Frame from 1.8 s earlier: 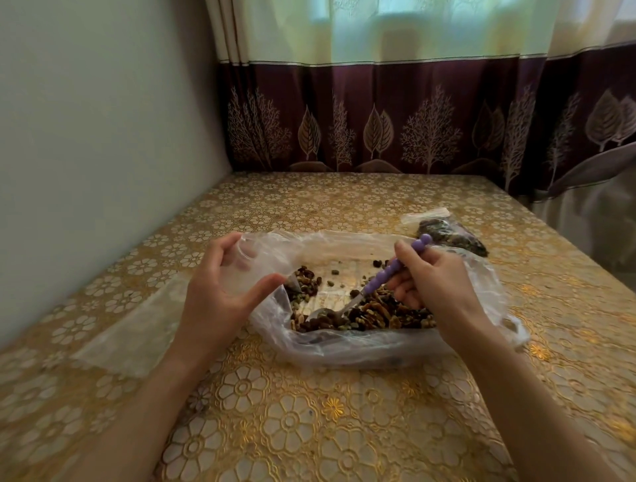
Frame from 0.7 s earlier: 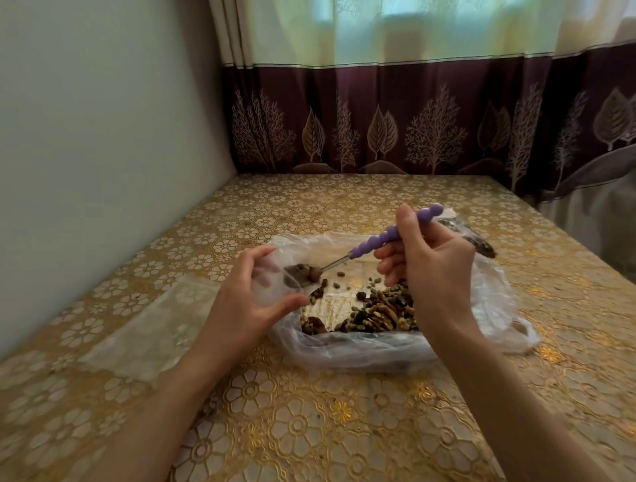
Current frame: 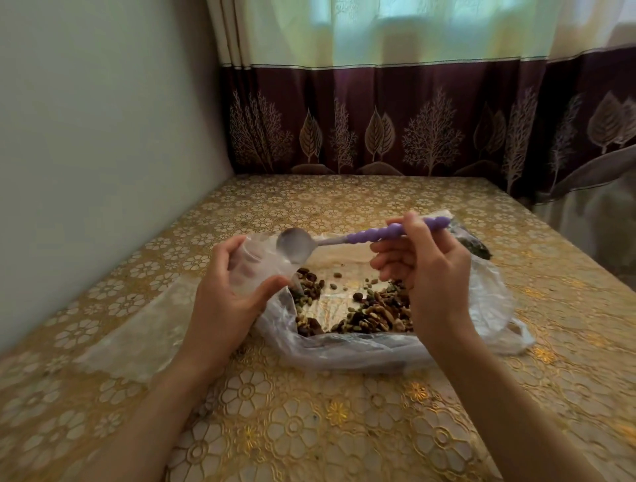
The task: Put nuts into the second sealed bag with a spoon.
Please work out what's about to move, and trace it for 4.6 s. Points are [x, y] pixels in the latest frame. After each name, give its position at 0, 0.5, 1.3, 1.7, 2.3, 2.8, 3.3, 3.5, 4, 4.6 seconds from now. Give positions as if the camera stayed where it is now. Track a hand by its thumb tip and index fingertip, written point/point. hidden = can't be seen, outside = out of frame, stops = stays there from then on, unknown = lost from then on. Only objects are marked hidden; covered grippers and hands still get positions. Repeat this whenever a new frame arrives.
metal spoon with purple beaded handle: [360, 237] [379, 274] [372, 285] [394, 251] [330, 256] [404, 233] [427, 258] [427, 264] [410, 281] [412, 254]
small clear zip bag: [252, 276] [251, 275] [250, 277] [262, 284] [264, 288] [260, 282] [264, 281] [264, 282] [265, 283] [274, 290]
left hand: [291, 277]/[253, 234] [287, 276]/[247, 233] [291, 278]/[248, 234] [304, 296]/[272, 244] [308, 298]/[277, 244] [302, 293]/[268, 239] [303, 294]/[272, 242] [304, 294]/[273, 240] [304, 294]/[275, 242] [312, 309]/[288, 250]
right hand: [406, 214]/[382, 232] [412, 226]/[395, 258] [410, 249]/[392, 276] [445, 216]/[419, 245] [361, 226]/[342, 248] [461, 205]/[430, 224] [472, 220]/[448, 243] [467, 221]/[443, 248] [437, 236]/[423, 270] [464, 215]/[439, 243]

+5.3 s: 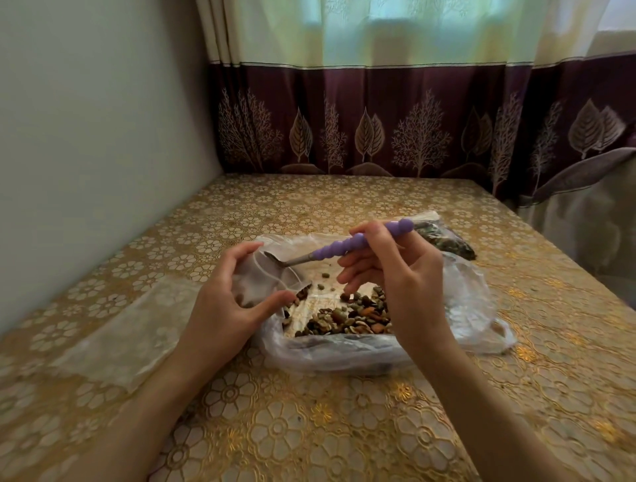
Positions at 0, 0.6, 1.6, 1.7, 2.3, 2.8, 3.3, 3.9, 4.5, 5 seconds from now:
metal spoon with purple beaded handle: [333, 249] [405, 259] [380, 284] [386, 276] [342, 252] [341, 243] [374, 267] [357, 297] [397, 259] [346, 257]
small clear zip bag: [257, 285] [253, 282] [251, 283] [254, 283] [264, 289] [249, 282] [209, 279] [237, 277] [259, 288] [261, 290]
left hand: [297, 300]/[270, 240] [294, 299]/[264, 243] [294, 298]/[264, 242] [296, 301]/[267, 244] [307, 312]/[281, 248] [288, 288]/[259, 236] [223, 242]/[208, 218] [270, 274]/[245, 230] [295, 302]/[272, 247] [302, 309]/[277, 252]
right hand: [366, 221]/[344, 241] [445, 227]/[423, 248] [413, 246]/[398, 270] [423, 238]/[407, 263] [383, 213]/[362, 241] [391, 215]/[366, 235] [412, 228]/[390, 254] [387, 254]/[373, 284] [447, 228]/[420, 251] [396, 215]/[370, 246]

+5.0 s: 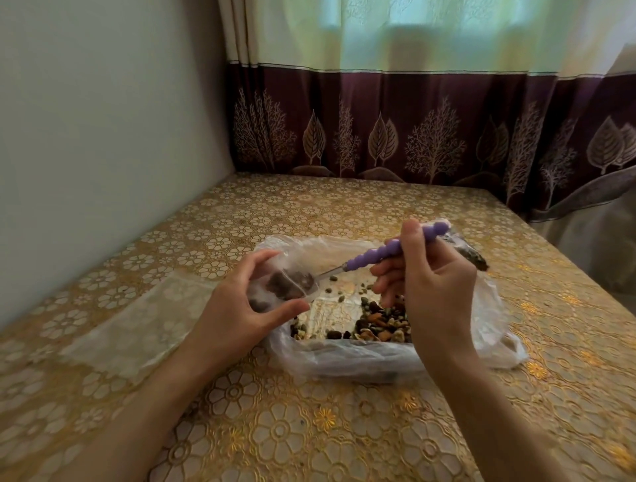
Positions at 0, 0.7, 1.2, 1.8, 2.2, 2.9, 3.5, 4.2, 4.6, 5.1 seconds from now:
metal spoon with purple beaded handle: [358, 261] [410, 249] [430, 272] [419, 289] [408, 263] [340, 262] [431, 269] [399, 301] [412, 279] [354, 261]
left hand: [310, 311]/[287, 253] [306, 303]/[277, 245] [308, 297]/[277, 247] [305, 302]/[277, 248] [306, 307]/[283, 250] [311, 310]/[287, 248] [307, 307]/[286, 253] [307, 307]/[287, 254] [310, 311]/[288, 257] [311, 310]/[290, 253]
right hand: [410, 221]/[382, 252] [466, 224]/[438, 242] [471, 229]/[451, 255] [456, 243]/[439, 274] [459, 226]/[436, 252] [372, 234]/[351, 257] [470, 237]/[447, 257] [429, 256]/[415, 286] [453, 243]/[435, 268] [401, 220]/[374, 253]

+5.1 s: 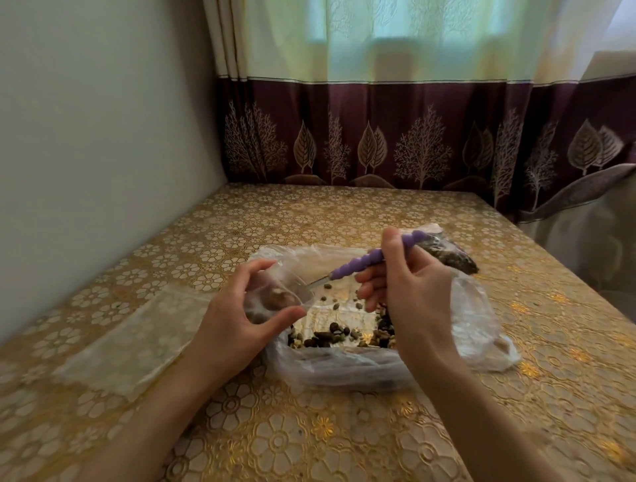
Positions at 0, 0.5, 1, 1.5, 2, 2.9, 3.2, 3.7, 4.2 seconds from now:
metal spoon with purple beaded handle: [346, 269] [374, 253] [413, 279] [372, 301] [357, 312] [375, 256] [343, 261] [393, 251] [420, 255]
small clear zip bag: [266, 302] [257, 298] [257, 299] [252, 303] [254, 302] [260, 300] stops
left hand: [306, 319]/[284, 264] [295, 306]/[270, 261] [293, 304]/[271, 259] [286, 293]/[267, 261] [287, 295]/[265, 259] [301, 309]/[273, 257] [301, 310]/[271, 256] [299, 311]/[270, 257] [302, 303]/[268, 256]
right hand: [390, 228]/[365, 261] [430, 228]/[402, 246] [451, 236]/[424, 267] [407, 254]/[390, 282] [387, 268]/[373, 299] [430, 217]/[401, 248] [383, 229]/[356, 254] [446, 224]/[415, 241] [458, 216]/[437, 239]

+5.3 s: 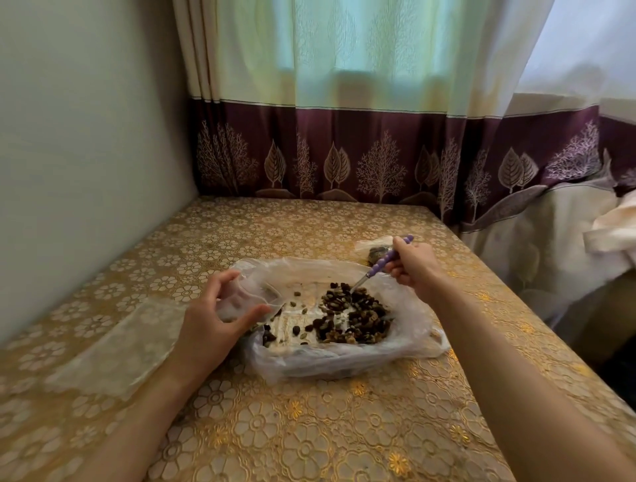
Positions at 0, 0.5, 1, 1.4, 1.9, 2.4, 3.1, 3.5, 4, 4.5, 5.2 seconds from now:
metal spoon with purple beaded handle: [374, 270] [320, 245] [264, 238] [329, 237] [371, 266] [361, 275] [360, 296] [354, 274] [298, 241] [248, 217] [356, 264]
small clear zip bag: [237, 305] [235, 303] [235, 307] [235, 308] [233, 308] [233, 308] [233, 309] [234, 308] [231, 308] [218, 310] [216, 310]
left hand: [269, 313]/[244, 270] [267, 309]/[241, 269] [268, 309]/[244, 270] [266, 312]/[249, 275] [265, 309]/[252, 282] [266, 310]/[252, 282] [270, 309]/[250, 278] [266, 309]/[251, 279] [265, 307]/[246, 276] [244, 287]/[228, 260] [234, 286]/[224, 257]
right hand: [394, 242]/[384, 259] [347, 208]/[339, 228] [268, 186]/[271, 221] [357, 191]/[343, 220] [397, 231]/[379, 254] [384, 236]/[374, 259] [370, 256]/[364, 282] [377, 239]/[368, 259] [319, 192]/[311, 225] [251, 152]/[253, 195] [388, 240]/[370, 256]

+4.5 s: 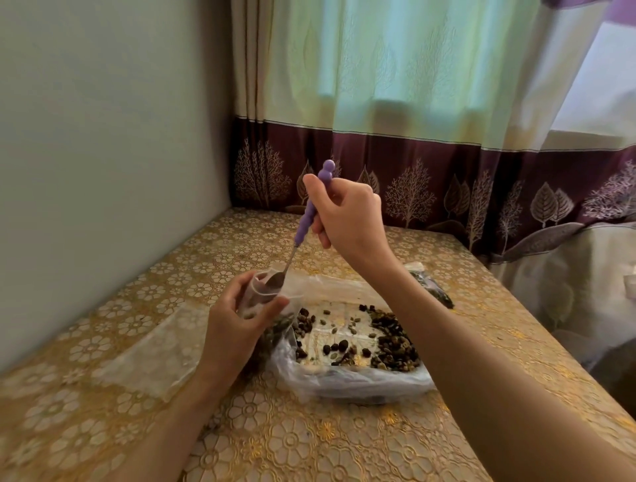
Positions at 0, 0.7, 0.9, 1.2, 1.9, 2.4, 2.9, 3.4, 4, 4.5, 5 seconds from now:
metal spoon with purple beaded handle: [300, 236] [392, 289] [390, 304] [386, 320] [375, 323] [369, 255] [315, 251] [370, 248] [421, 300] [418, 318] [425, 298]
small clear zip bag: [261, 322] [264, 322] [267, 323] [269, 323] [272, 324] [271, 323] [270, 325] [271, 325] [272, 325] [273, 324] [290, 338]
left hand: [290, 303]/[272, 274] [286, 302]/[271, 271] [287, 303]/[272, 273] [291, 303]/[275, 272] [292, 304]/[274, 272] [294, 307]/[268, 272] [300, 307]/[271, 271] [294, 310]/[271, 271] [298, 306]/[271, 273] [294, 312]/[268, 273] [313, 321]/[294, 290]
right hand: [309, 176]/[307, 216] [425, 268]/[407, 282] [420, 280]/[402, 297] [411, 284]/[399, 306] [405, 294]/[389, 313] [406, 227]/[392, 247] [335, 202]/[326, 236] [407, 220]/[392, 237] [444, 267]/[431, 285] [436, 284]/[428, 304] [456, 272]/[445, 291]

